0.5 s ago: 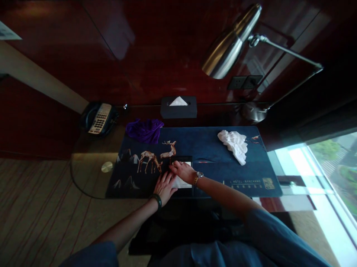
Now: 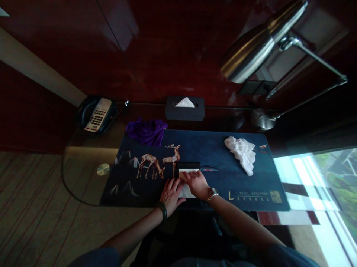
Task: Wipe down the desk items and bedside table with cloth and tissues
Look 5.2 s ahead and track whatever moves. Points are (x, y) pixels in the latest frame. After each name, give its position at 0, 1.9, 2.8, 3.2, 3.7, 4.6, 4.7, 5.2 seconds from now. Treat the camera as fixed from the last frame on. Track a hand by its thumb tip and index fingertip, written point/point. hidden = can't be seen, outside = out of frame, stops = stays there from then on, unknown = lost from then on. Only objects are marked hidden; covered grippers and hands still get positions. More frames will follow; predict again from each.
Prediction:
white cloth: (242, 153) (326, 180) (284, 125) (285, 161) (270, 127) (279, 132) (302, 128) (278, 144)
left hand: (183, 198)/(184, 181) (233, 146)/(219, 139) (228, 146)/(218, 140) (227, 147)/(218, 141) (226, 148)/(218, 142) (227, 148)/(219, 142) (227, 148)/(219, 142) (234, 145)/(219, 141)
right hand: (188, 181)/(183, 172) (323, 168)/(325, 161) (284, 116)/(281, 111) (273, 158)/(265, 152) (279, 133)/(272, 129) (283, 137)/(277, 134) (294, 137)/(288, 134) (280, 155)/(272, 150)

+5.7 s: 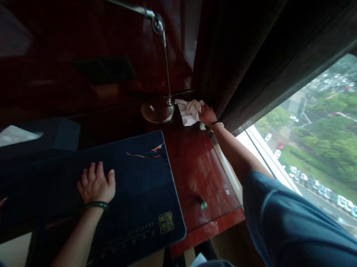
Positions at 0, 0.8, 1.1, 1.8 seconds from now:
white cloth: (190, 112) (246, 179) hidden hidden
left hand: (108, 169)/(99, 163) (117, 169)/(104, 162) (147, 163)/(134, 153) (180, 212)/(172, 207)
right hand: (199, 114)/(199, 107) (261, 208)/(255, 200) unknown

